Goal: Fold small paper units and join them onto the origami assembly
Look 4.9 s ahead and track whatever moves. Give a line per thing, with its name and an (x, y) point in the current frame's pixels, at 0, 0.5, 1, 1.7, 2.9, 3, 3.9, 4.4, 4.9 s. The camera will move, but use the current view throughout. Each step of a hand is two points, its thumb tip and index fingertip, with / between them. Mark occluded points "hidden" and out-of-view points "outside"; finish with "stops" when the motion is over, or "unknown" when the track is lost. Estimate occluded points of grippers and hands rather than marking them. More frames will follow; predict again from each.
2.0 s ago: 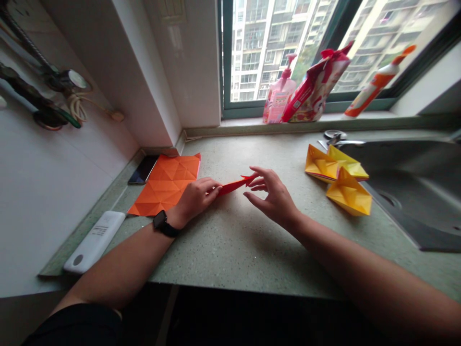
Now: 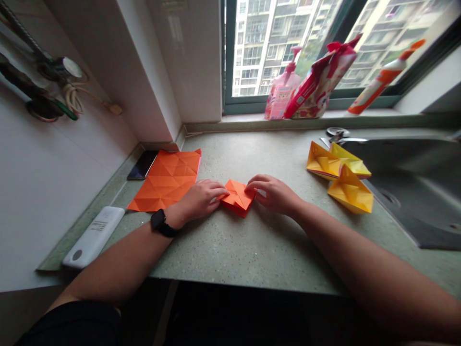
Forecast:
small folded orange origami paper: (238, 196) (236, 198) (235, 199) (236, 200) (235, 200) (236, 201) (234, 196) (237, 198) (238, 210)
left hand: (221, 201)/(230, 199) (223, 205)/(231, 197) (216, 212)/(222, 209) (239, 202)/(238, 185) (239, 213)/(235, 183) (239, 218)/(238, 191) (231, 211)/(231, 206) (229, 206)/(235, 205) (230, 204)/(230, 207)
right hand: (254, 194)/(245, 196) (244, 204)/(247, 200) (245, 207)/(247, 199) (242, 206)/(248, 201) (240, 208)/(236, 186) (240, 209)/(237, 187) (242, 210)/(239, 205) (246, 202)/(240, 204) (245, 204)/(245, 207)

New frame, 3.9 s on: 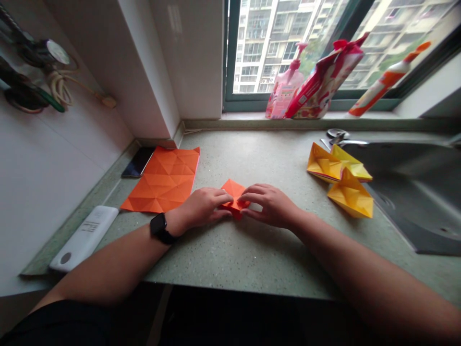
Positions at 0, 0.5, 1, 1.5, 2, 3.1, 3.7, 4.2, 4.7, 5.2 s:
small folded orange origami paper: (234, 197) (237, 199) (237, 212) (236, 212) (237, 212) (237, 211) (235, 210) (236, 210) (237, 205) (242, 197)
left hand: (231, 212)/(231, 208) (228, 207)/(234, 206) (229, 205)/(229, 208) (230, 199)/(232, 197) (231, 206)/(234, 203) (230, 205)/(231, 199) (220, 199)/(221, 192) (223, 206)/(226, 195) (223, 203)/(225, 183) (225, 198)/(227, 173)
right hand: (241, 211)/(239, 206) (246, 203)/(239, 205) (245, 205)/(245, 208) (241, 198)/(238, 194) (237, 205)/(239, 197) (239, 210)/(233, 212) (238, 209)/(235, 212) (243, 199)/(244, 197) (246, 196)/(245, 197) (249, 197)/(250, 190)

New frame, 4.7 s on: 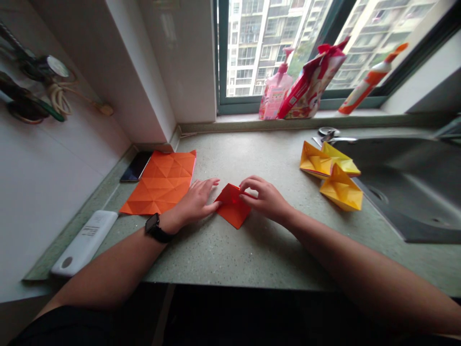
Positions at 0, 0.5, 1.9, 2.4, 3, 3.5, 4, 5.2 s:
small folded orange origami paper: (233, 205) (235, 196) (231, 199) (225, 194) (230, 196) stops
left hand: (219, 204)/(221, 184) (220, 198)/(220, 173) (219, 208)/(229, 200) (227, 212)/(226, 198) (227, 205)/(232, 207) (223, 206)/(228, 207) (224, 203)/(227, 204) (228, 203)/(231, 200)
right hand: (240, 196)/(240, 197) (243, 196)/(243, 189) (256, 196)/(239, 198) (242, 206)/(235, 204) (238, 207)/(235, 205) (239, 205)/(235, 206) (239, 203)/(239, 206) (234, 195)/(234, 194)

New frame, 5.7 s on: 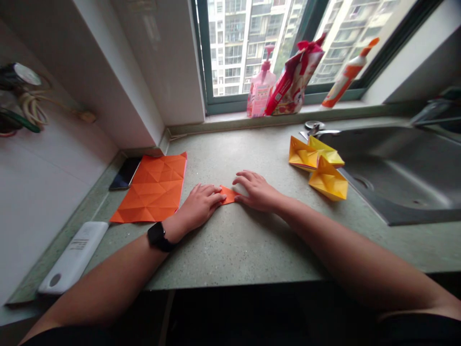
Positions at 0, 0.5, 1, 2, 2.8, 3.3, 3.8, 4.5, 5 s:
small folded orange origami paper: (228, 195) (229, 195) (221, 197) (224, 194) (223, 185) (220, 189) (221, 187) (223, 190) (226, 201)
left hand: (221, 204)/(225, 201) (221, 204)/(226, 201) (218, 204)/(219, 191) (223, 203)/(219, 196) (213, 192)/(220, 183) (217, 194)/(220, 189) (211, 188)/(214, 178) (215, 192)/(217, 185) (221, 202)/(222, 197)
right hand: (235, 198)/(231, 187) (244, 188)/(238, 180) (227, 200)/(224, 193) (231, 200)/(226, 194) (231, 189)/(228, 173) (231, 188)/(232, 183) (229, 191)/(230, 181) (232, 186)/(233, 188) (230, 197)/(229, 196)

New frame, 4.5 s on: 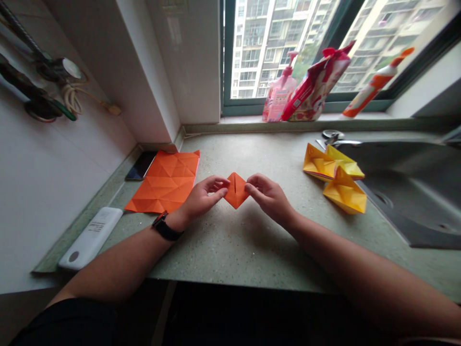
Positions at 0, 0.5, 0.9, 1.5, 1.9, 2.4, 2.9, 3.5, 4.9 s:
small folded orange origami paper: (236, 190) (236, 202) (237, 204) (236, 203) (237, 203) (236, 203) (236, 203) (235, 196) (238, 192)
left hand: (227, 191)/(229, 185) (231, 202)/(232, 197) (234, 207)/(236, 202) (237, 215)/(235, 204) (237, 216)/(236, 203) (234, 213)/(232, 198) (232, 209)/(230, 194) (229, 196)/(226, 199) (229, 193)/(228, 193)
right hand: (245, 187)/(246, 189) (240, 198)/(239, 197) (240, 201)/(235, 195) (238, 212)/(233, 193) (238, 215)/(233, 192) (238, 215)/(235, 192) (243, 209)/(239, 194) (244, 197)/(239, 198) (246, 190)/(242, 192)

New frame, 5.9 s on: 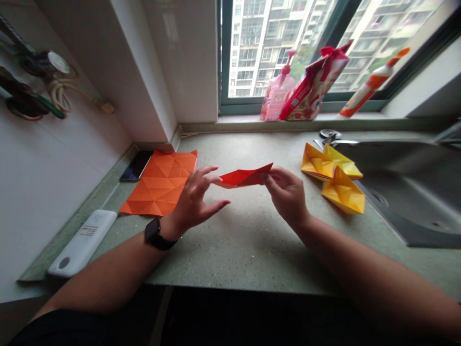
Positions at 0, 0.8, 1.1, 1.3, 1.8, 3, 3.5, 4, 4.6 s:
small folded orange origami paper: (244, 177) (237, 199) (240, 195) (236, 191) (232, 205) (233, 208) (233, 209) (233, 209) (231, 206)
left hand: (229, 201)/(221, 181) (225, 195)/(224, 198) (229, 198)/(229, 198) (228, 198)/(228, 192) (229, 200)/(230, 202) (235, 221)/(232, 190) (233, 228)/(231, 188) (235, 239)/(236, 194) (220, 198)/(224, 195)
right hand: (262, 174)/(258, 176) (242, 198)/(240, 195) (246, 194)/(245, 195) (245, 192)/(245, 185) (242, 191)/(240, 179) (237, 212)/(230, 197) (239, 216)/(230, 196) (239, 216)/(229, 196) (237, 214)/(229, 186)

